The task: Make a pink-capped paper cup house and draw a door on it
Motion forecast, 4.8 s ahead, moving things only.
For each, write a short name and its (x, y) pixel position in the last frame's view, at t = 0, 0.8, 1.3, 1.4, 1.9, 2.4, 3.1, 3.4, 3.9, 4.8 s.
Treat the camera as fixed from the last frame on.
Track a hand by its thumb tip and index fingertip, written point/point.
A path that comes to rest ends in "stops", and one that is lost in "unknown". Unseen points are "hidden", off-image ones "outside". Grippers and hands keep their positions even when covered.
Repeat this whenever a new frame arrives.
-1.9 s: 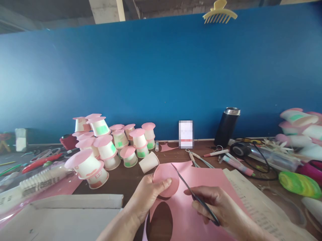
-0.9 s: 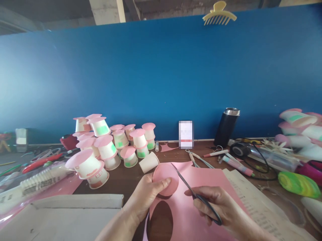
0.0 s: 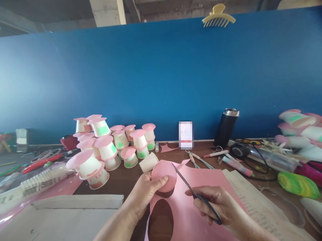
left hand: (170, 176)/(173, 174) (166, 172)/(165, 180) (170, 174)/(173, 174) (170, 174)/(173, 174) (170, 174)/(173, 174) (170, 174)/(173, 174) (170, 173)/(172, 177) (169, 173)/(171, 178) (168, 172)/(168, 178) (172, 179)/(176, 178)
right hand: (191, 197)/(185, 197) (187, 198)/(185, 200) (188, 198)/(184, 196) (188, 197)/(184, 198) (191, 195)/(187, 202) (191, 195)/(187, 203) (190, 194)/(189, 207) (191, 195)/(186, 202) (190, 195)/(187, 204) (189, 195)/(185, 199)

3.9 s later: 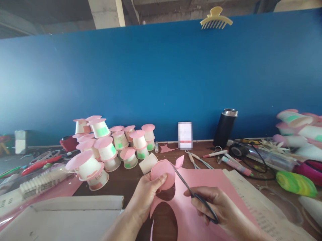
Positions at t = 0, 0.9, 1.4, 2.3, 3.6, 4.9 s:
left hand: (168, 173)/(168, 178) (172, 179)/(176, 179) (171, 179)/(175, 177) (168, 175)/(168, 179) (169, 176)/(171, 180) (168, 173)/(165, 174)

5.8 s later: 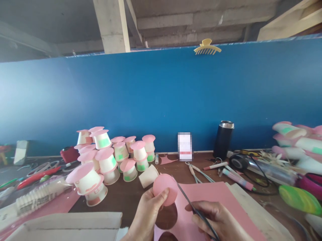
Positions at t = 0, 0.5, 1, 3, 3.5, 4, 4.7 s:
pink paper circle: (165, 189) (165, 190) (164, 188) (158, 175) (160, 181) (163, 185) (165, 186)
left hand: (168, 187)/(168, 196) (168, 187)/(165, 198) (167, 187)/(167, 194) (159, 182)/(156, 186) (163, 183)/(162, 185) (166, 186)/(165, 188) (168, 187)/(167, 188)

